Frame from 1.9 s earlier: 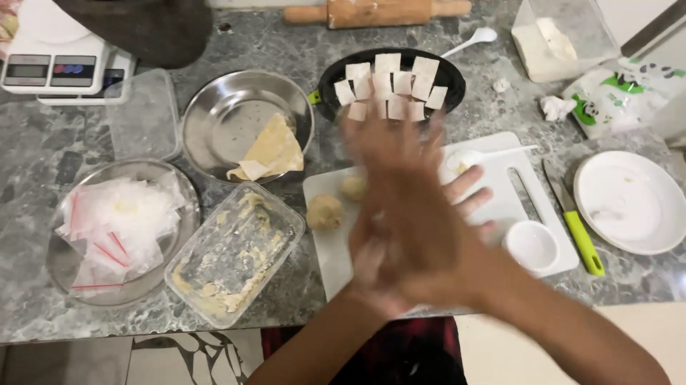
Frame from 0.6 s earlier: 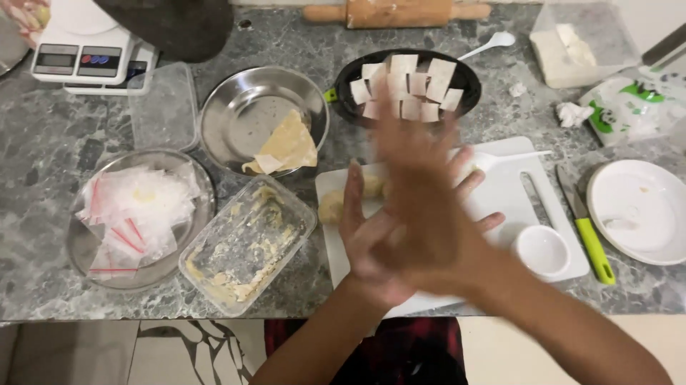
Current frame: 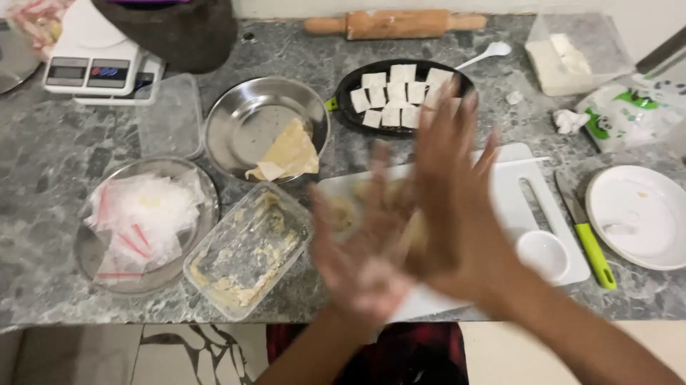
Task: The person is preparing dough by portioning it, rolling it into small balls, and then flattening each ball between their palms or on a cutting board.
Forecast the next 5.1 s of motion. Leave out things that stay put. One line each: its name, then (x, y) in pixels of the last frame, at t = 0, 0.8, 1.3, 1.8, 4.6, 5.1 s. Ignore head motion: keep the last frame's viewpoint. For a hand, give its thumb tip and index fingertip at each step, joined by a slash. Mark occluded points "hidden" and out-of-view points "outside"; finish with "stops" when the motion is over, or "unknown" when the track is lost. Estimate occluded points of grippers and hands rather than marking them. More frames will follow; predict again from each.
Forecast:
large dough ball: (416, 233) (405, 233) (403, 240) (384, 222) (269, 302) (247, 279)
dough-smeared clear plastic container: (249, 251) (249, 251) (249, 251) (249, 251) (221, 251) (192, 246)
steel plate with zip bags: (147, 225) (147, 225) (147, 225) (147, 225) (147, 225) (112, 209)
left hand: (310, 187)/(388, 142) (345, 177)/(417, 148) (328, 196)/(394, 176) (356, 173)/(396, 183) (304, 290)/(314, 274) (279, 260)/(280, 245)
right hand: (379, 244)/(446, 105) (622, 138)/(474, 13) (380, 260)/(401, 127) (555, 167)/(581, 82) unknown

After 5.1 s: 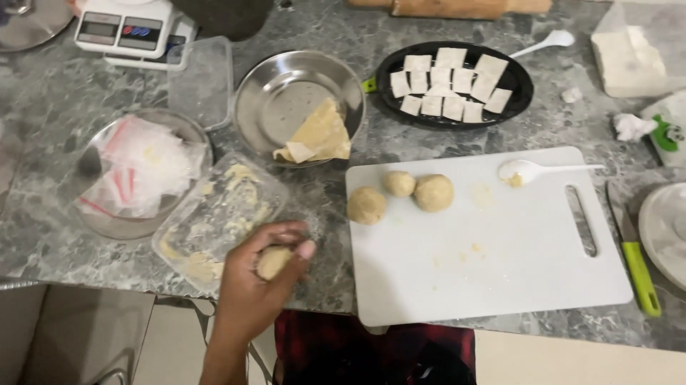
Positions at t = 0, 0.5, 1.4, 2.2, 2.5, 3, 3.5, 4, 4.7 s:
large dough ball: (274, 262) (260, 255) (351, 164) (345, 157) (342, 157) (339, 159) (341, 160) (346, 162) (342, 152)
white plastic spoon with dough residue: (539, 169) (539, 169) (537, 173) (535, 124) stops
clear plastic flour tub: (641, 50) (641, 50) (641, 50) (641, 50) (641, 50) (629, 65) (633, 104) (589, 180) (584, 178)
dough-smeared clear plastic container: (221, 221) (205, 209) stops
left hand: (310, 248)/(310, 231) (291, 240)/(290, 218) (396, 157)/(391, 150) (375, 136)/(370, 137) (371, 132)/(365, 139) (367, 132)/(362, 140) (365, 132)/(362, 142) (366, 131)/(365, 145) (328, 116)/(350, 118)

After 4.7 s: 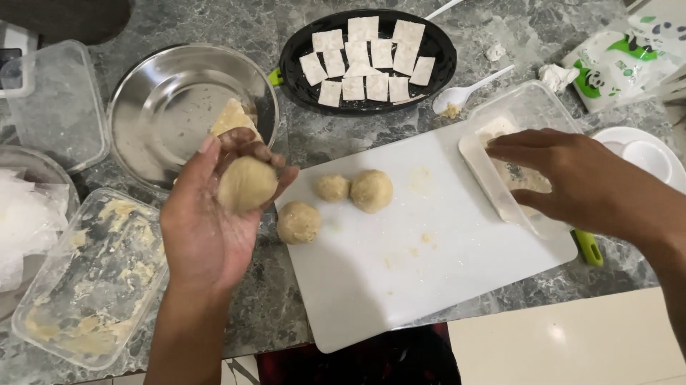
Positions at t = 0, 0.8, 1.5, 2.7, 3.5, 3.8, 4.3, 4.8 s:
large dough ball: (248, 184) (228, 203) (260, 174) (415, 197) (445, 219) (442, 220) (441, 213) (423, 222)
left hand: (213, 146)/(249, 138) (175, 162)/(255, 173) (249, 191)/(226, 95) (396, 134)/(454, 180) (438, 187)/(483, 193) (420, 172)/(471, 174) (432, 197)/(453, 175) (423, 197)/(447, 204)
right hand: (516, 202)/(488, 149) (509, 197)/(489, 167) (497, 192)/(485, 175) (526, 177)/(520, 157) (486, 203)/(479, 192) (495, 197)/(485, 184) (491, 216)/(489, 199) (472, 227)/(469, 212)

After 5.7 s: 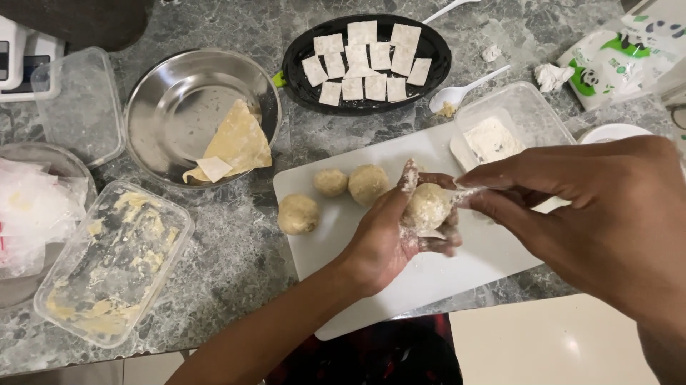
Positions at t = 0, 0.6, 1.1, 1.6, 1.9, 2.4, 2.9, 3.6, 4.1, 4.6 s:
large dough ball: (427, 207) (441, 212) (440, 209) (437, 205) (432, 203) (425, 200) (417, 197) (434, 179) (466, 169) (462, 166)
left hand: (411, 176)/(453, 192) (408, 179)/(461, 181) (406, 184)/(454, 175) (399, 180)/(457, 171) (388, 179)/(461, 176) (357, 141)/(438, 119) (395, 150)/(449, 120) (325, 146)/(420, 117) (401, 157)/(467, 139) (392, 150)/(447, 126)
right hand: (466, 195)/(466, 177) (474, 194)/(452, 158) (462, 191)/(446, 171) (458, 199)/(448, 149) (419, 214)/(408, 122) (408, 259)/(394, 157) (529, 28)/(505, 16) (459, 177)/(435, 24) (540, 104)/outside (526, 140)/(532, 0)

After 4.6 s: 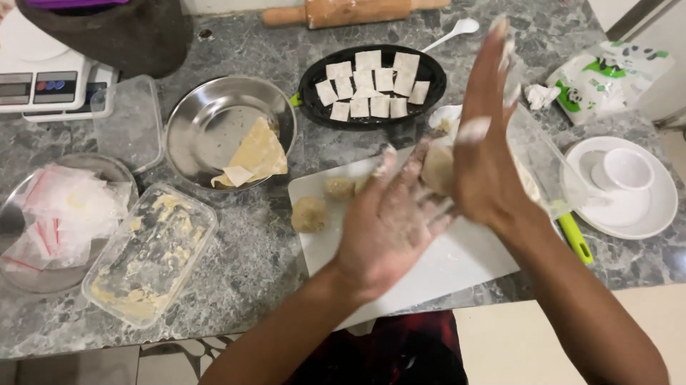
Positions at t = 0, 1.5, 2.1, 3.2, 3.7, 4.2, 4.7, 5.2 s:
large dough ball: (442, 168) (371, 181) (402, 199) (409, 218) (428, 225) (427, 219) (415, 220) (418, 220)
left hand: (385, 156)/(434, 138) (376, 168)/(391, 163) (400, 173)/(422, 178) (404, 189)/(435, 211) (399, 185)/(445, 192) (392, 185)/(441, 186) (409, 190)/(436, 204) (438, 214)/(439, 208)
right hand: (477, 140)/(486, 39) (489, 202)/(484, 193) (525, 169)/(518, 158) (447, 210)/(437, 201) (446, 211)/(439, 203) (448, 207)/(446, 192) (435, 213)/(424, 197) (439, 207)/(430, 191)

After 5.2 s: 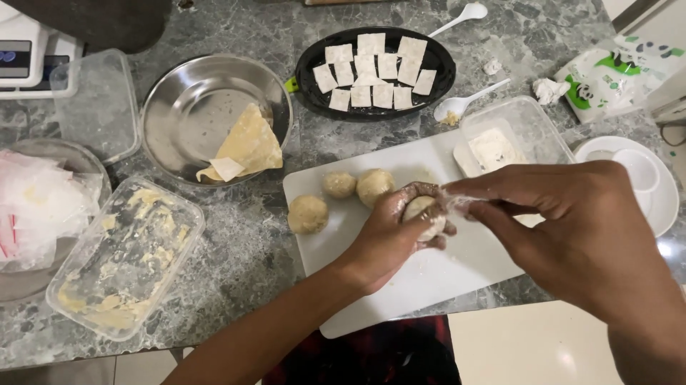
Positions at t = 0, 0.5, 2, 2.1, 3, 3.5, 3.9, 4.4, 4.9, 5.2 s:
large dough ball: (424, 217) (426, 219) (422, 213) (422, 213) (422, 211) (425, 218) (421, 211) (415, 201) (425, 212) (452, 188)
left hand: (448, 211)/(448, 204) (407, 179)/(445, 189) (389, 167)/(444, 183) (389, 168)/(445, 184) (391, 173)/(446, 181) (387, 177)/(432, 159) (404, 169)/(446, 158) (404, 173)/(416, 136) (378, 144)/(445, 129) (431, 174)/(456, 156)
right hand: (458, 208)/(449, 190) (459, 209)/(441, 186) (470, 207)/(446, 147) (462, 206)/(449, 148) (455, 203)/(445, 117) (405, 201)/(411, 109) (397, 263)/(433, 95) (406, 215)/(405, 96) (482, 254)/(455, 113) (507, 144)/(553, 22)

